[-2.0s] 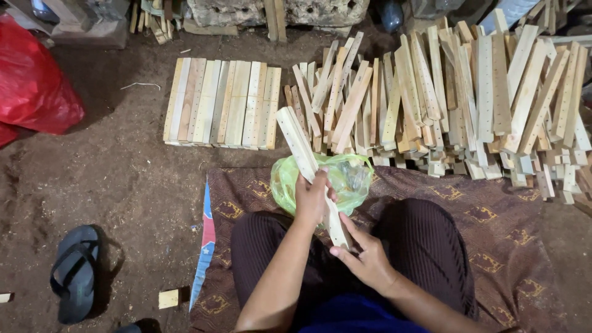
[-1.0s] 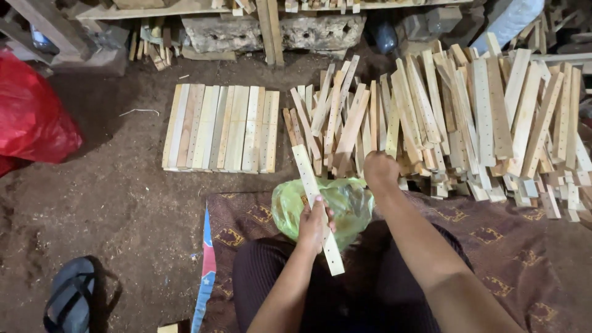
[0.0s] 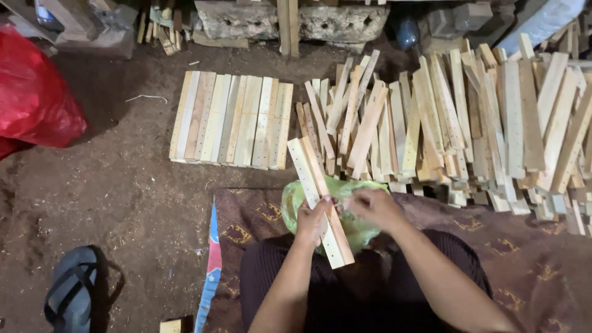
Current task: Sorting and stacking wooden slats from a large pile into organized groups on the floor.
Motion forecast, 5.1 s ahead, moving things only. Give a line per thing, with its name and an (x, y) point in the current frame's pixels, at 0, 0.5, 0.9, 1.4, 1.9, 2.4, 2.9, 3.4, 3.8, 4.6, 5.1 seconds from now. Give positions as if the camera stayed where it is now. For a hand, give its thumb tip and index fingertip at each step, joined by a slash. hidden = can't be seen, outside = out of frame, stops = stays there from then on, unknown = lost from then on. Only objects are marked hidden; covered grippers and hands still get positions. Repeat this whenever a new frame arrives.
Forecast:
bundle of drilled wooden slats: (320, 203) (319, 203) (318, 204) (318, 213) (324, 216) (329, 220) (327, 226) (326, 229) (351, 260) (311, 222) (321, 225)
tan drilled wooden slat: (351, 109) (345, 111) (321, 188) (328, 207) (332, 216) (337, 221) hidden hidden hidden hidden hidden
left hand: (326, 198)/(322, 197) (327, 196)/(324, 196) (326, 193)/(326, 198) (331, 209)/(327, 206) (335, 211)/(329, 212) (340, 212)/(334, 212) (333, 210)/(328, 210) (335, 215)/(330, 214) (364, 254)/(357, 248) (315, 204)/(311, 203) (327, 211)/(321, 210)
right hand: (352, 205)/(353, 205) (344, 148)/(349, 147) (342, 242)/(348, 235) (349, 264)/(352, 249) (347, 266)/(346, 249) (345, 271)/(340, 265) (343, 267)/(339, 267) (344, 273)/(345, 278) (358, 175)/(345, 168) (334, 209)/(337, 212) (341, 211)/(342, 205)

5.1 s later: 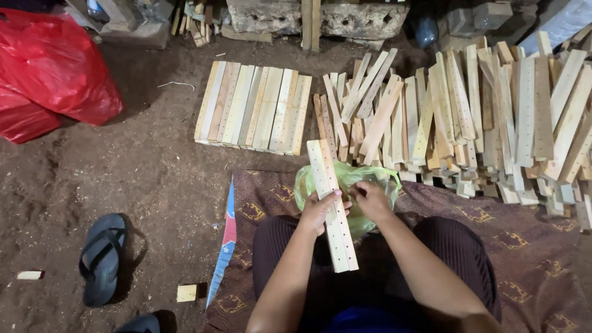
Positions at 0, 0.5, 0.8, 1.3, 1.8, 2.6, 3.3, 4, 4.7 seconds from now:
bundle of drilled wooden slats: (333, 205) (343, 205) (347, 213) (348, 218) (357, 231) (362, 235) (361, 227) (370, 213) (376, 225)
rubber band: (352, 191) (364, 195) (364, 199) (371, 205) (381, 170) (389, 185) (380, 180) (373, 179) (392, 175)
left hand: (339, 192)/(333, 193) (355, 194)/(350, 191) (360, 204)/(356, 200) (362, 207)/(354, 205) (371, 231)/(362, 222) (377, 238)/(371, 230) (375, 225)/(369, 219) (384, 206)/(371, 209) (391, 228)/(382, 227)
right hand: (353, 196)/(354, 190) (367, 180)/(366, 188) (367, 189)/(369, 195) (386, 185)/(377, 181) (374, 177)/(374, 150) (389, 196)/(378, 179) (389, 185)/(390, 199) (400, 183)/(405, 159) (400, 154)/(407, 141)

